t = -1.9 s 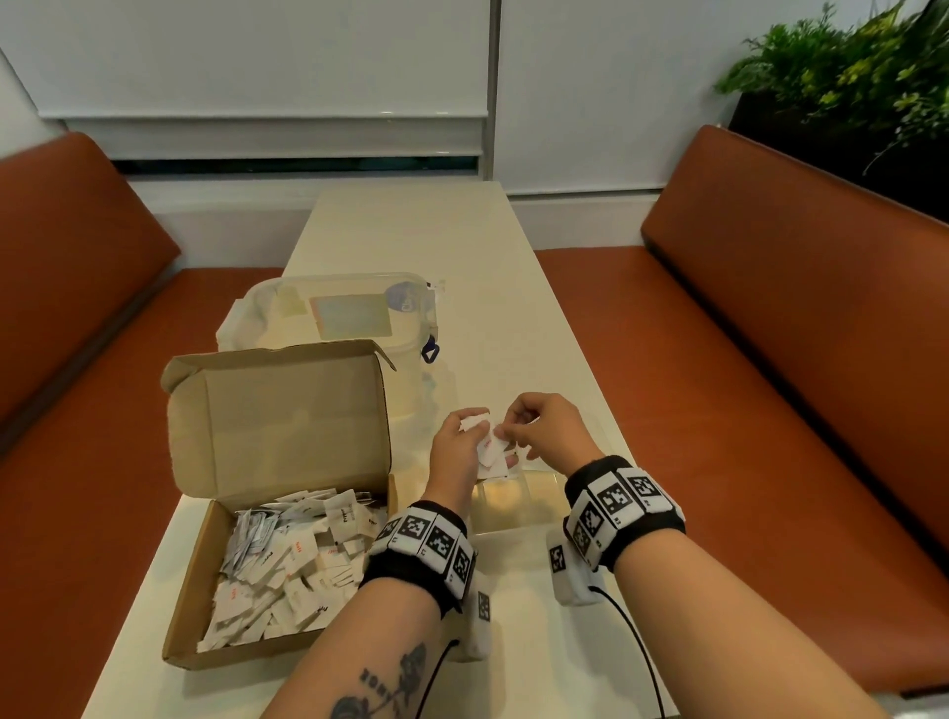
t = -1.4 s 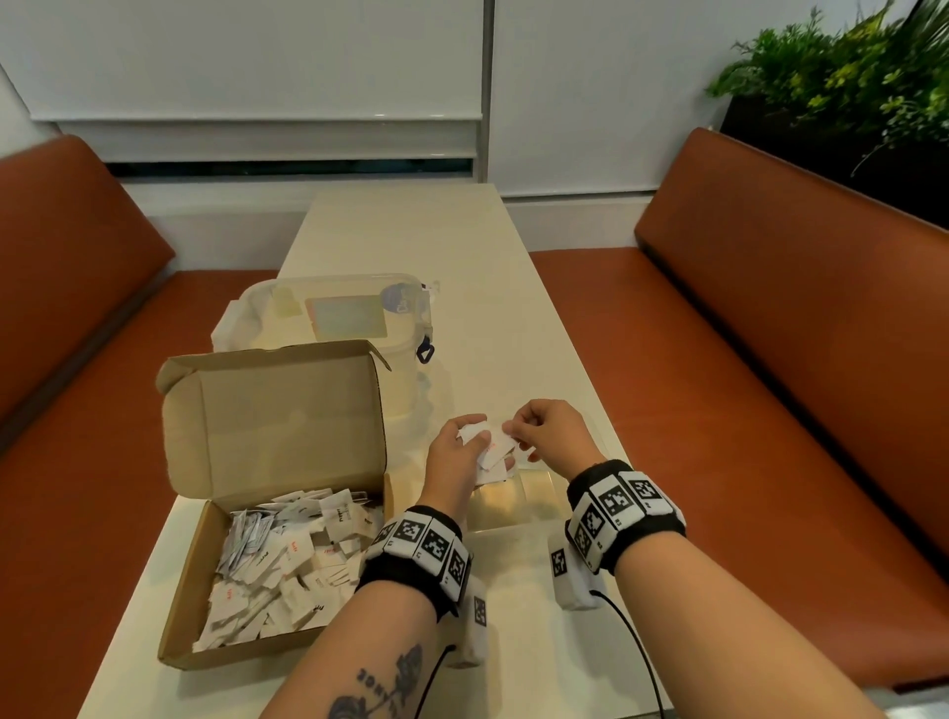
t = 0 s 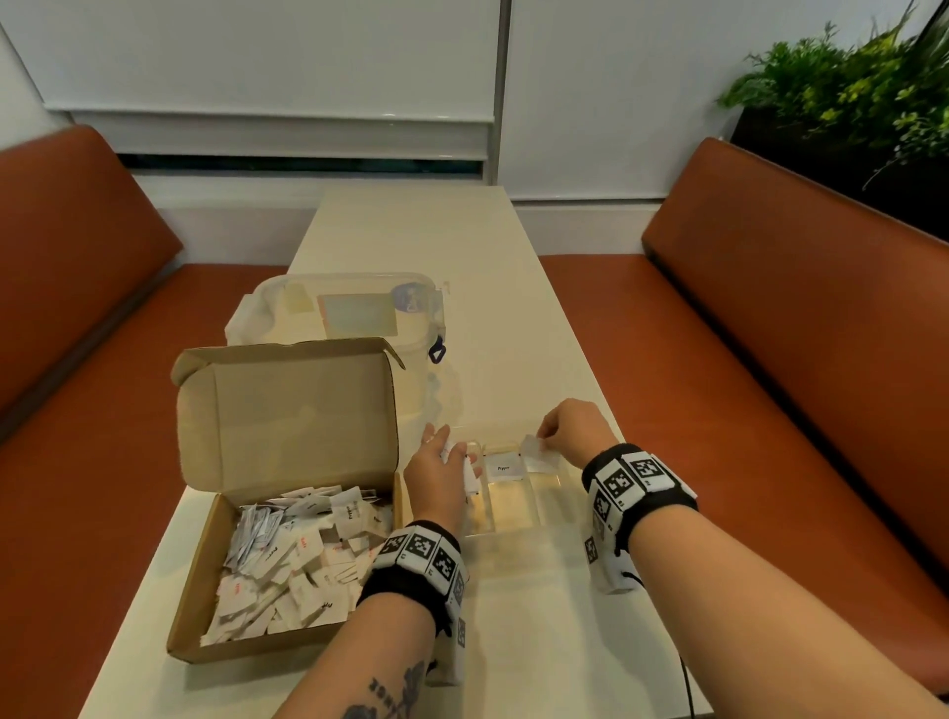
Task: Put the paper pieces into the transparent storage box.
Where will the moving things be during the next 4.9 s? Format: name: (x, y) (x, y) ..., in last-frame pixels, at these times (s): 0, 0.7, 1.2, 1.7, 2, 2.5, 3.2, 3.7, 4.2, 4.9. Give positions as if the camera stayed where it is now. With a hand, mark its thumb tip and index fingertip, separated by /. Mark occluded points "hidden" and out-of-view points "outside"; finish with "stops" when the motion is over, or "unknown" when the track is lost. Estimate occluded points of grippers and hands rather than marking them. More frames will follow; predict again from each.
small stack of white paper packets: (467, 471) (468, 473) (468, 472) (455, 449) (459, 432) (466, 428) (441, 427) (471, 447) (460, 445) (449, 445)
white paper packet with dark print: hidden hidden hidden hidden hidden (479, 445) (490, 444) (489, 440) (484, 434) (503, 464)
left hand: (457, 443)/(446, 425) (458, 445)/(449, 427) (461, 446)/(451, 427) (457, 429)/(435, 400) (448, 414)/(437, 395) (469, 421)/(477, 417) (435, 430)/(434, 399) (474, 430)/(479, 419) (471, 445)/(467, 422) (447, 443)/(446, 421)
right hand: (547, 438)/(539, 438) (552, 435)/(543, 437) (552, 438)/(543, 442) (510, 429)/(513, 437) (470, 448)/(482, 431) (483, 453)/(493, 435) (499, 450)/(503, 436) (493, 446)/(499, 438) (494, 437)/(496, 435) (519, 443)/(509, 444)

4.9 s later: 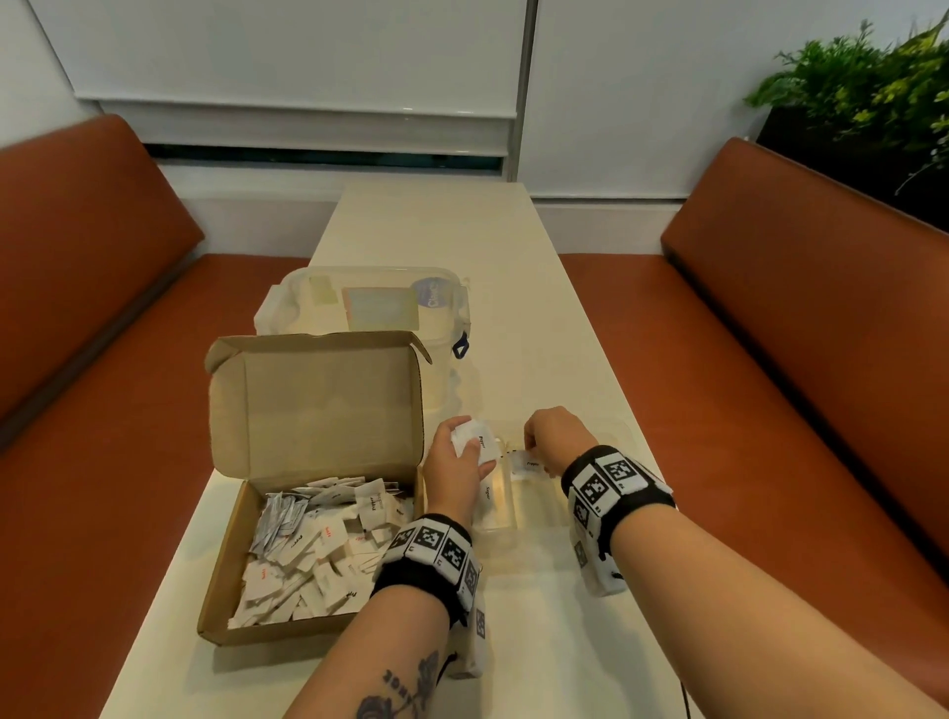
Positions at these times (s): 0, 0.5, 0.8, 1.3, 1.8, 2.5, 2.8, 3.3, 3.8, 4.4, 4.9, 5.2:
small stack of white paper packets: (473, 440) (474, 441) (476, 441) (473, 440) (474, 442) (474, 447) (474, 448) (475, 447) (481, 452) (504, 448) (521, 451) (486, 446)
white paper packet with dark print: hidden hidden hidden (488, 441) (498, 432) (521, 468) (520, 468) (522, 469) stops
white paper packet with red print: hidden hidden hidden hidden hidden hidden hidden hidden (493, 452) (534, 442) (560, 461) (572, 460)
left hand: (470, 439)/(470, 417) (471, 440)/(472, 418) (474, 440)/(473, 418) (476, 437)/(473, 417) (478, 439)/(476, 420) (472, 442)/(473, 423) (472, 442)/(474, 424) (472, 442)/(477, 424) (476, 440)/(488, 426) (519, 443)/(513, 427) (539, 451)/(533, 433) (495, 440)/(491, 422)
right hand: (543, 441)/(532, 442) (541, 436)/(531, 440) (533, 448)/(527, 449) (491, 434)/(501, 431) (503, 438)/(513, 429) (535, 451)/(528, 452) (533, 445)/(526, 444) (544, 449)/(536, 444) (501, 441)/(501, 436) (540, 443)/(545, 429) (562, 444)/(551, 431) (584, 452)/(585, 448)

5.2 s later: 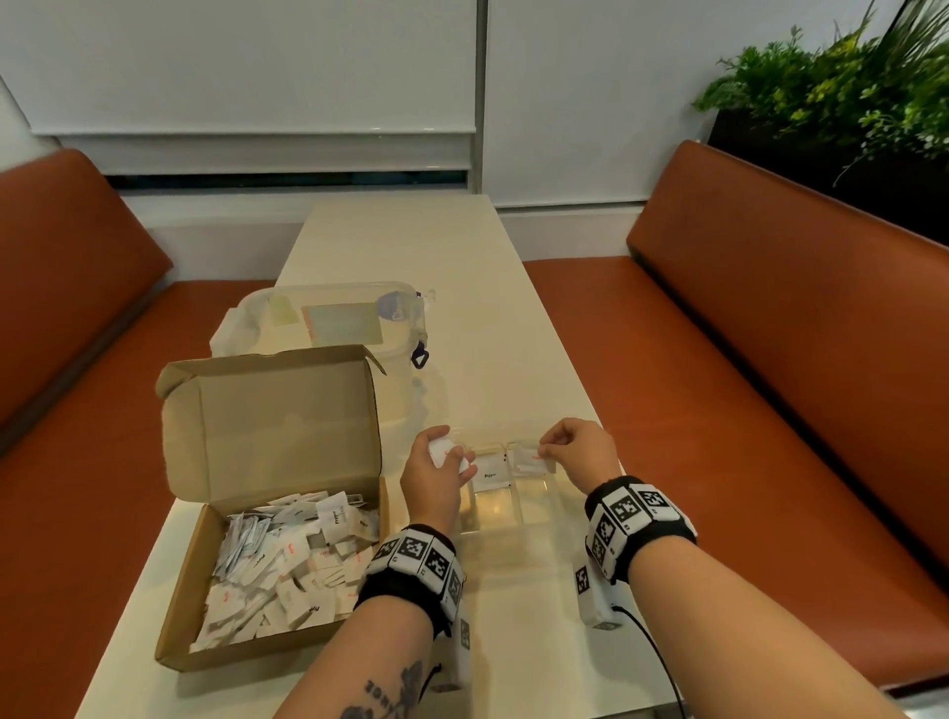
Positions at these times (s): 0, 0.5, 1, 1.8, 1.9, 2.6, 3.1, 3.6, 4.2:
white paper packet with red print: hidden hidden hidden hidden (473, 457) (493, 460) (526, 466) stops
left hand: (453, 446)/(449, 428) (451, 448)/(448, 428) (446, 450)/(446, 432) (457, 450)/(437, 409) (464, 448)/(440, 406) (469, 455)/(466, 438) (439, 447)/(442, 437) stops
right hand: (541, 450)/(542, 447) (537, 453)/(531, 454) (538, 454)/(529, 456) (470, 422)/(470, 421) (463, 427)/(463, 420) (496, 445)/(491, 442) (531, 456)/(528, 457) (540, 463)/(529, 461) (529, 453)/(529, 443)

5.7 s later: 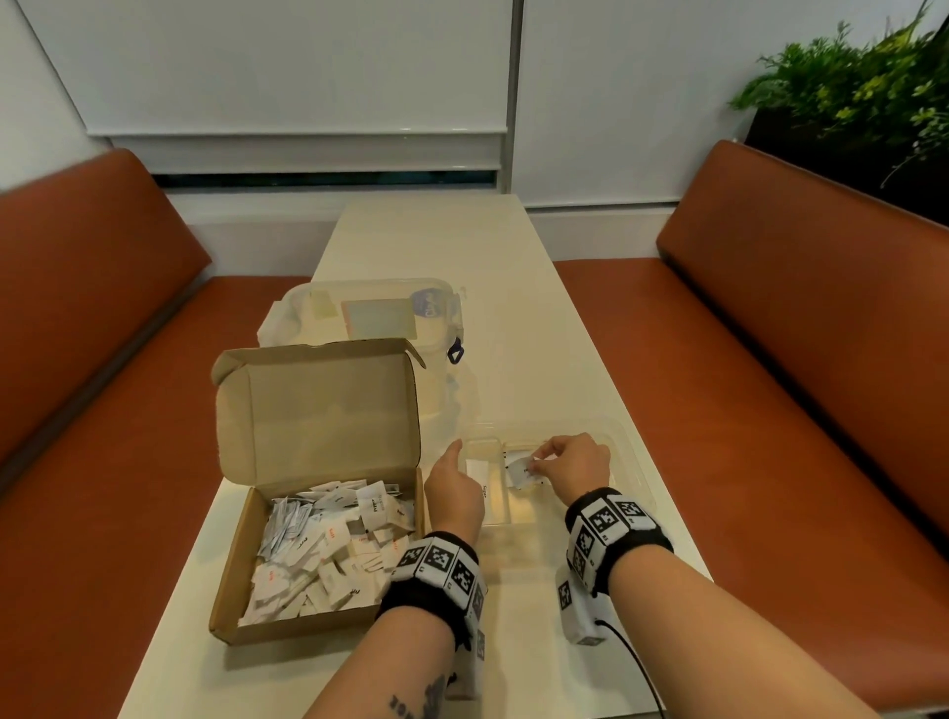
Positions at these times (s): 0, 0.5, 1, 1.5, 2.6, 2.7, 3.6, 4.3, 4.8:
handful of white paper packets: hidden hidden hidden hidden hidden hidden (301, 446) (377, 423) (491, 400)
white paper packet with green lettering: hidden hidden hidden hidden hidden hidden hidden (401, 455) (514, 425)
left hand: (451, 476)/(454, 437) (452, 477)/(450, 437) (453, 477)/(451, 437) (437, 439)/(444, 429) (336, 542)/(284, 505) (326, 529)/(298, 507) (317, 463)/(311, 456) (395, 429)/(388, 417) (506, 393)/(513, 397)
right hand: (528, 462)/(535, 462) (539, 459)/(535, 449) (527, 467)/(529, 451) (471, 419)/(477, 416) (339, 565)/(354, 511) (335, 569)/(352, 506) (338, 476)/(341, 461) (400, 457)/(410, 440) (519, 430)/(527, 414)

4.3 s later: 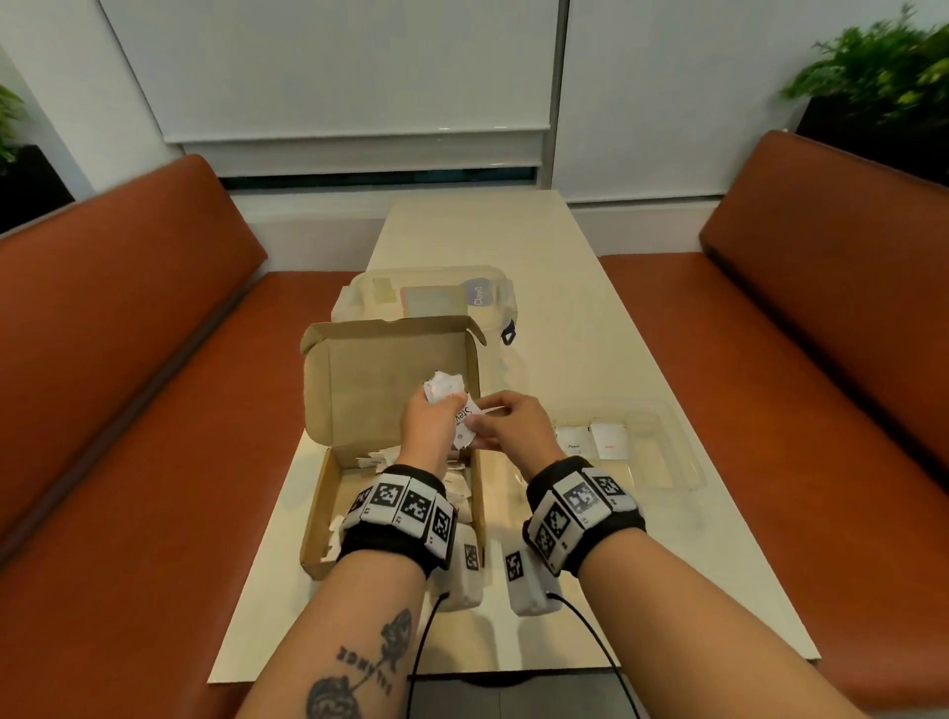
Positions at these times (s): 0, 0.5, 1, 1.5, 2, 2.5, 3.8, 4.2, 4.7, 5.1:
handful of white paper packets: (445, 391) (550, 373) (574, 390) (568, 400) (569, 402) (570, 403) (558, 402) (530, 401) stops
white paper packet with green lettering: (467, 421) (577, 395) (612, 396) (650, 405) (641, 438) hidden hidden hidden (652, 437) (652, 437)
white paper packet with dark print: hidden hidden hidden hidden hidden hidden (595, 405) (589, 412) (572, 435) (571, 439)
left hand: (462, 397)/(455, 387) (564, 367)/(571, 371) (595, 402)/(587, 376) (583, 413)/(572, 382) (579, 417)/(573, 384) (578, 419)/(575, 384) (575, 419)/(573, 389) (538, 413)/(534, 380) stops
right hand: (468, 422)/(475, 408) (576, 402)/(583, 388) (611, 401)/(621, 392) (663, 402)/(647, 389) (656, 423)/(636, 425) (655, 426)/(643, 428) (586, 414)/(587, 401) (595, 416)/(591, 407) (579, 433)/(579, 430) (581, 436)/(574, 440)

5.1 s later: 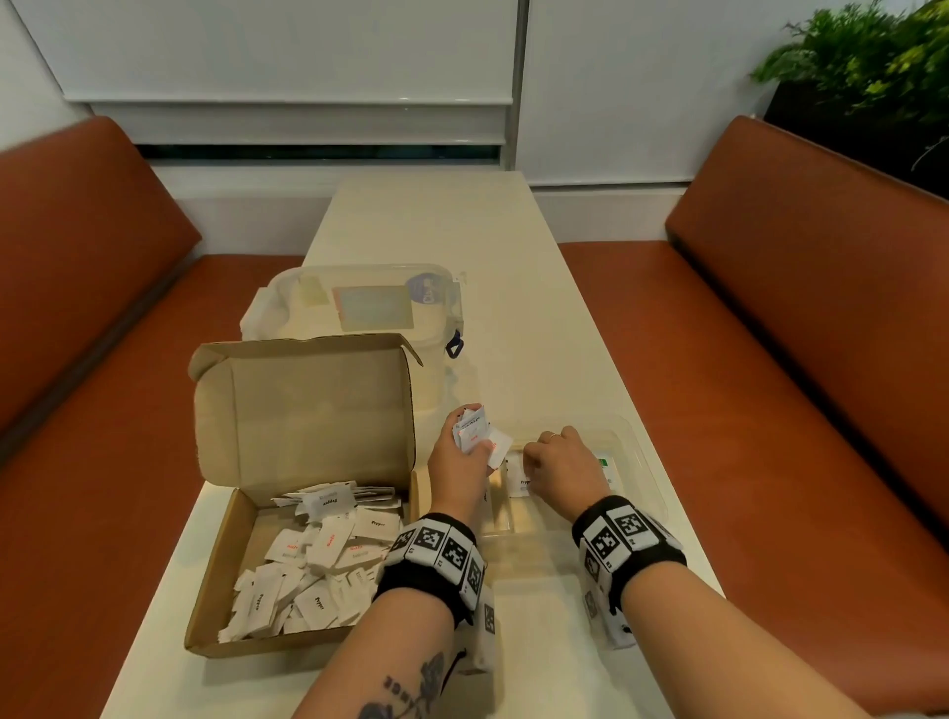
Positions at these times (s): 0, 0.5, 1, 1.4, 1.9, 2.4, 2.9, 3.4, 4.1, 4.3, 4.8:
handful of white paper packets: (476, 433) (478, 433) (480, 434) (492, 434) (483, 438) (487, 440) (489, 442) (497, 450) stops
white paper packet with red print: hidden (501, 451) (512, 450) (533, 444) (563, 461) (561, 460) (559, 462) hidden hidden hidden hidden
left hand: (482, 446)/(481, 406) (486, 447)/(486, 407) (493, 450)/(491, 410) (510, 450)/(503, 411) (494, 450)/(494, 414) (495, 452)/(496, 416) (497, 456)/(501, 417) (528, 463)/(516, 430) (495, 451)/(500, 425) (506, 452)/(507, 423) (504, 448)/(502, 420)
right hand: (532, 463)/(524, 466) (519, 437)/(525, 446) (522, 447)/(522, 428) (534, 449)/(544, 441) (572, 456)/(573, 459) (575, 468)/(575, 452) (571, 461)/(568, 459) (503, 452)/(505, 434) (514, 446)/(522, 450) (514, 443)/(524, 434) (523, 447)/(529, 428)

